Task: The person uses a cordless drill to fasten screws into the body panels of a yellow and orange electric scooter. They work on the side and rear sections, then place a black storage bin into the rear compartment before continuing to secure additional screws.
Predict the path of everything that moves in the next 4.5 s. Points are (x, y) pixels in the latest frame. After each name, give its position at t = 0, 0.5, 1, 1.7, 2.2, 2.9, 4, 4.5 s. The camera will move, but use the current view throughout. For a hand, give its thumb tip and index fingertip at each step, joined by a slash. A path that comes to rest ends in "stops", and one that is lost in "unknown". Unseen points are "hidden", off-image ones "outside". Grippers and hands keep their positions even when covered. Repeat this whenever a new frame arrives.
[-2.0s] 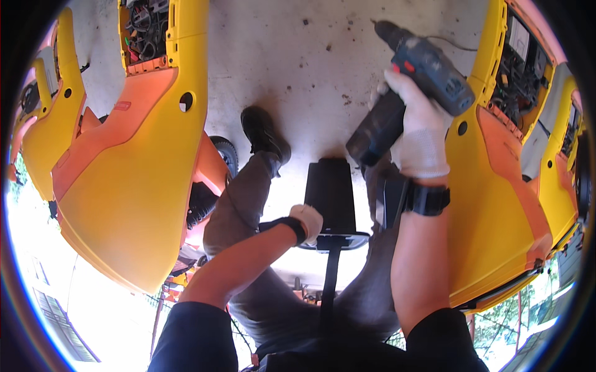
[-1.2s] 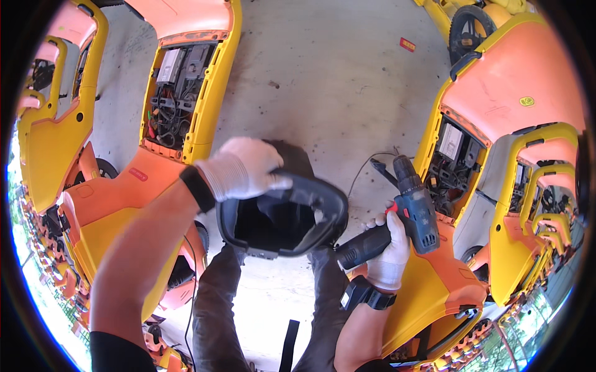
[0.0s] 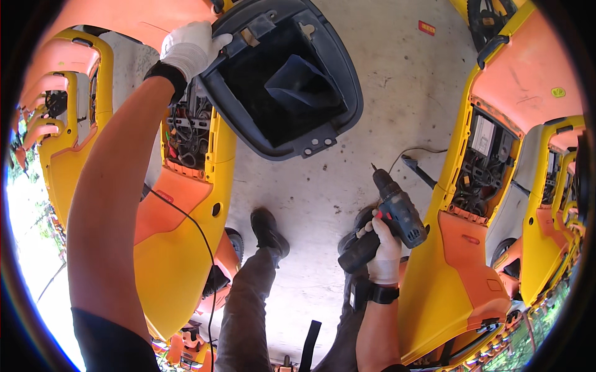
cordless drill: (399, 210) (394, 211) (400, 215) (412, 244) (431, 327) (399, 358) (340, 368) (342, 371)
black plastic storage bin: (281, 80) (322, 95) (341, 100) (315, 161) (300, 168) (306, 176) stops
left hand: (229, 36)/(204, 37) (314, 19)/outside (286, 132)/(269, 133) (263, 182)/(249, 175) (244, 182)/(226, 180) (259, 336)/(272, 332) unknown
right hand: (376, 219)/(379, 214) (373, 216)/(375, 213) (379, 217)/(380, 213) (389, 248)/(390, 245) (403, 339)/(411, 328) (381, 371)/(392, 362) (320, 369)/(319, 368) outside/(320, 371)

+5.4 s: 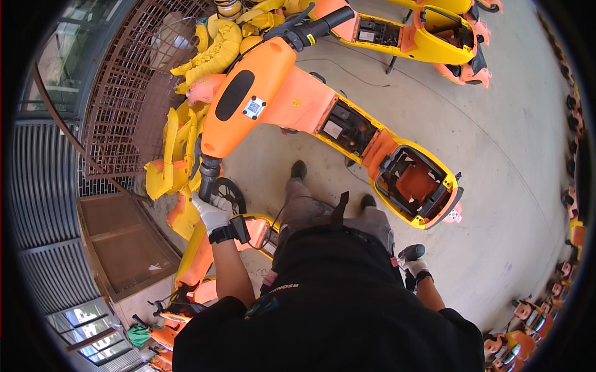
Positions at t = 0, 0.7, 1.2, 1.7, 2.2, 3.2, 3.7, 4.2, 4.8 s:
cordless drill: (412, 253) (378, 218) (352, 194) (357, 183) (356, 189) (356, 182) (351, 180) (347, 183) (353, 185)
left hand: (188, 191)/(207, 204) (170, 180)/(192, 189) (224, 175)/(236, 179) (315, 151)/(320, 150) (325, 162)/(327, 162) (296, 147)/(299, 144) (321, 161)/(323, 161) (328, 158)/(330, 159) (328, 162)/(330, 162)
right hand: (402, 265)/(404, 267) (378, 231)/(383, 227) (351, 203)/(355, 203) (355, 192)/(359, 188) (356, 197)/(359, 193) (355, 192)/(359, 188) (345, 188)/(348, 180) (338, 192)/(341, 188) (343, 194)/(347, 189)

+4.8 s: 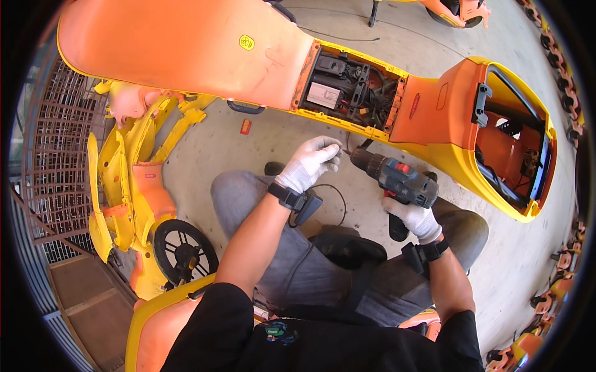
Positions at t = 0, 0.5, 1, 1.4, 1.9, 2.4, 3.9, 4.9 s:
cordless drill: (400, 180) (397, 183) (396, 185) (394, 187) (392, 190) (389, 194) (397, 189) (405, 179)
left hand: (335, 146)/(340, 146) (335, 147)/(340, 152) (336, 148)/(338, 156) (338, 148)/(338, 159) (338, 151)/(338, 162) (339, 149)/(339, 160) (342, 146)/(342, 157) (383, 141)/(385, 146)
right hand: (386, 204)/(389, 192) (382, 205)/(386, 194) (382, 206)/(384, 193) (384, 209)/(384, 192) (384, 212)/(383, 192) (381, 218)/(382, 203) (380, 212)/(376, 198) (392, 195)/(397, 185)

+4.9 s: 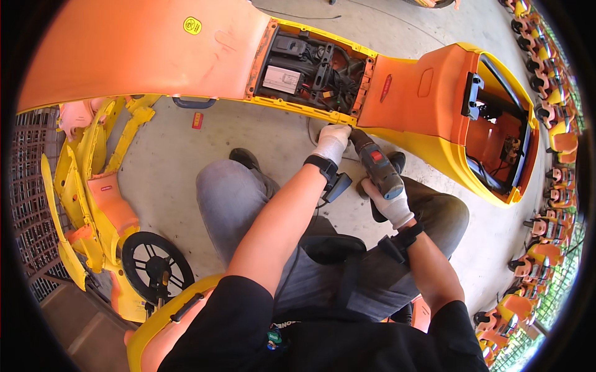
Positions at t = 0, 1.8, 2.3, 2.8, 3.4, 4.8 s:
left hand: (349, 125)/(351, 130) (335, 126)/(338, 130) (341, 116)/(340, 113) (339, 122)/(337, 117) (337, 118)/(333, 121) (344, 118)/(338, 124)
right hand: (364, 184)/(368, 173) (362, 184)/(368, 167) (366, 184)/(372, 173) (366, 181)/(372, 172) (365, 181)/(372, 172) (364, 171)/(369, 160)

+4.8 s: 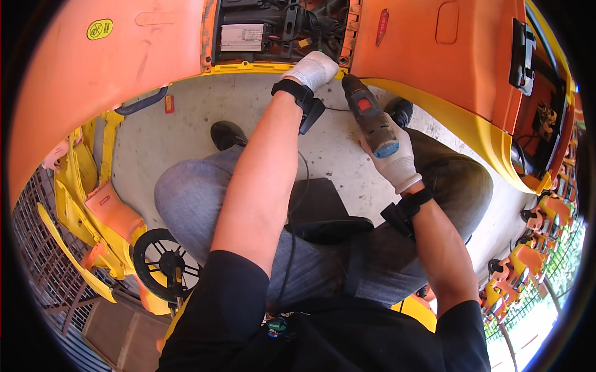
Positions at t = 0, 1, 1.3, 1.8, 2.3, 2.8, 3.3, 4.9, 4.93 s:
cordless drill: (370, 117) (356, 120) (356, 119) (358, 121) (395, 131) (402, 168) (406, 160) (379, 145) (380, 145)
left hand: (333, 67)/(327, 75) (336, 70)/(330, 77) (336, 69)/(331, 77) (334, 64)/(329, 69) (313, 79)/(317, 84) (302, 103)/(307, 106) (305, 89)/(311, 100) (333, 74)/(333, 85) (337, 74)/(337, 84)
right hand: (365, 134)/(370, 119) (367, 140)/(370, 114) (367, 138)/(370, 113) (364, 141)/(369, 119) (374, 157)/(375, 146) (381, 198)/(384, 181) (383, 189)/(386, 176) (378, 163)/(383, 148) (379, 161)/(384, 145)

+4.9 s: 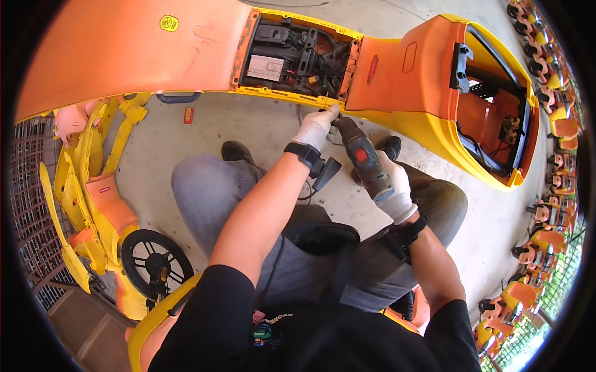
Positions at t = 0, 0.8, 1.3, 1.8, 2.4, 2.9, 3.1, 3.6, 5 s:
cordless drill: (366, 160) (354, 141) (350, 137) (355, 126) (371, 108) (372, 107) (365, 111) (353, 128) (370, 129)
left hand: (336, 106)/(336, 114) (337, 111)/(339, 111) (337, 108)/(341, 109) (334, 108)/(336, 111) (277, 68)/(284, 66) (273, 49)/(284, 54) (269, 57)/(271, 60) (285, 60)/(291, 72) (292, 78)/(297, 86)
right hand: (365, 173)/(369, 160) (362, 157)/(366, 139) (358, 159)/(366, 141) (354, 142)/(363, 131) (361, 132)/(367, 126) (362, 131)/(366, 126) (365, 130)/(369, 121) (368, 136)/(370, 128) (351, 153)/(352, 142)

